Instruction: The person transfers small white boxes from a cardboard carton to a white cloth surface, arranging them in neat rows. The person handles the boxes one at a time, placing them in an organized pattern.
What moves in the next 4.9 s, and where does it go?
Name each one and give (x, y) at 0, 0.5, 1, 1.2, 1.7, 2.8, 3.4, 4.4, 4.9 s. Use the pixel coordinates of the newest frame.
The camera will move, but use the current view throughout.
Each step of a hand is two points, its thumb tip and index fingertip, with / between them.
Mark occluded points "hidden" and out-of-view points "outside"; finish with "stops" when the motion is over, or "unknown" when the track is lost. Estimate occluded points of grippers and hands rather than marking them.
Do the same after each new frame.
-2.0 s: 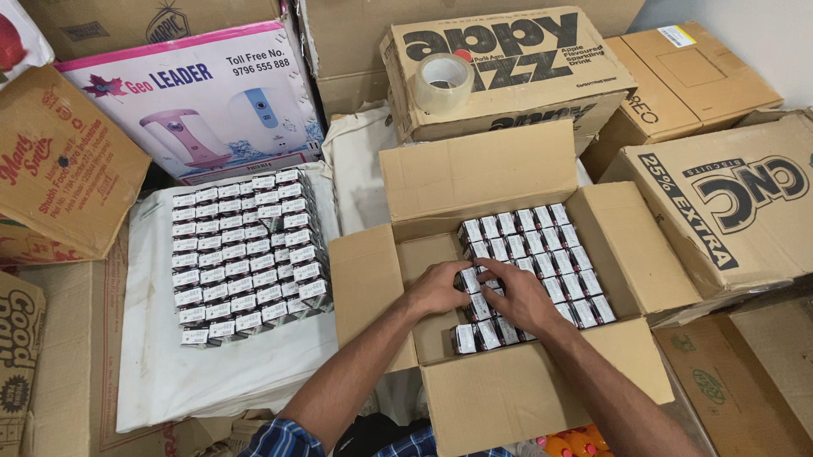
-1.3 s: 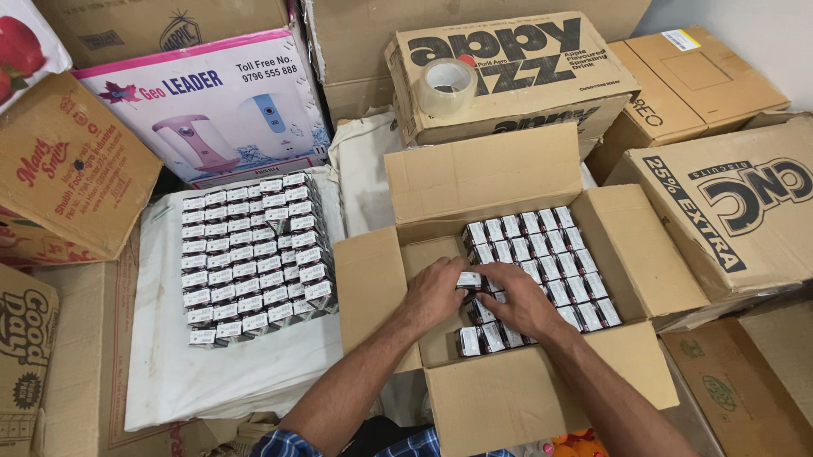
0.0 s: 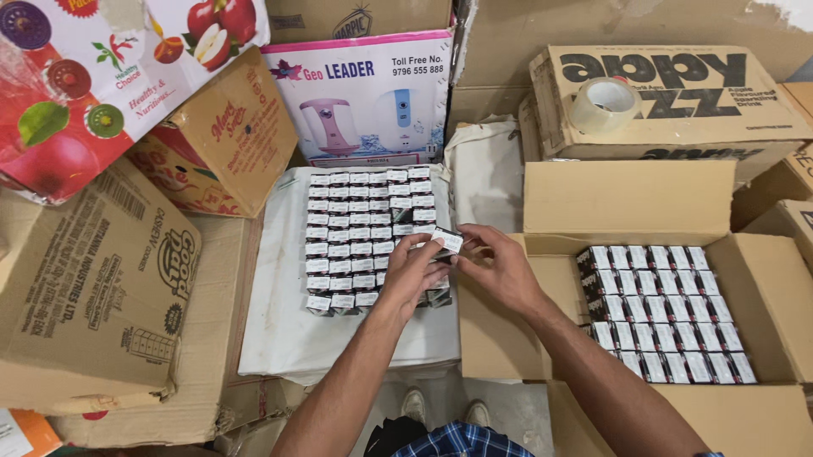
small white and black box: (446, 241) (400, 219) stops
left hand: (446, 238)/(435, 237) (366, 212)/(381, 219) (365, 209)/(383, 216) (368, 210)/(384, 217) (383, 242)/(386, 203) (551, 268)/(570, 216) (614, 281)/(604, 266) (611, 261)/(584, 248) (611, 263)/(589, 245)
right hand: (454, 263)/(459, 229) (411, 224)/(406, 205) (404, 228)/(403, 212) (407, 227)/(404, 214) (424, 226)/(413, 193) (628, 282)/(621, 237) (637, 284)/(639, 251) (625, 278)/(618, 248) (616, 282)/(609, 256)

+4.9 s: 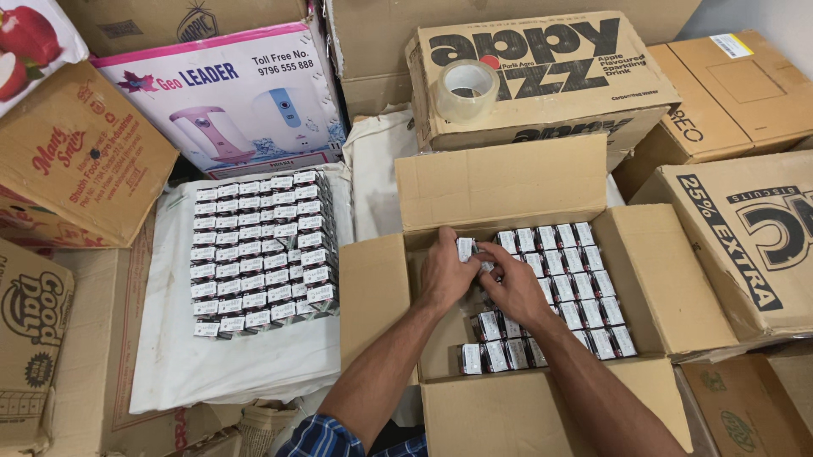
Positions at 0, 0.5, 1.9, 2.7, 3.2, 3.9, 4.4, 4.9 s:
small white and black box: (466, 249) (463, 253) (269, 247) (283, 246) stops
left hand: (472, 259)/(455, 240) (459, 270)/(449, 251) (208, 256)/(223, 244) (234, 256)/(247, 251) (232, 274)/(218, 237) (277, 280)/(282, 218) (412, 286)/(424, 232) (467, 280)/(466, 250)
right hand: (486, 275)/(481, 248) (475, 278)/(476, 251) (259, 263)/(259, 237) (272, 258)/(270, 244) (261, 257)/(265, 210) (370, 238)/(378, 200) (480, 273)/(492, 234) (505, 292)/(507, 251)

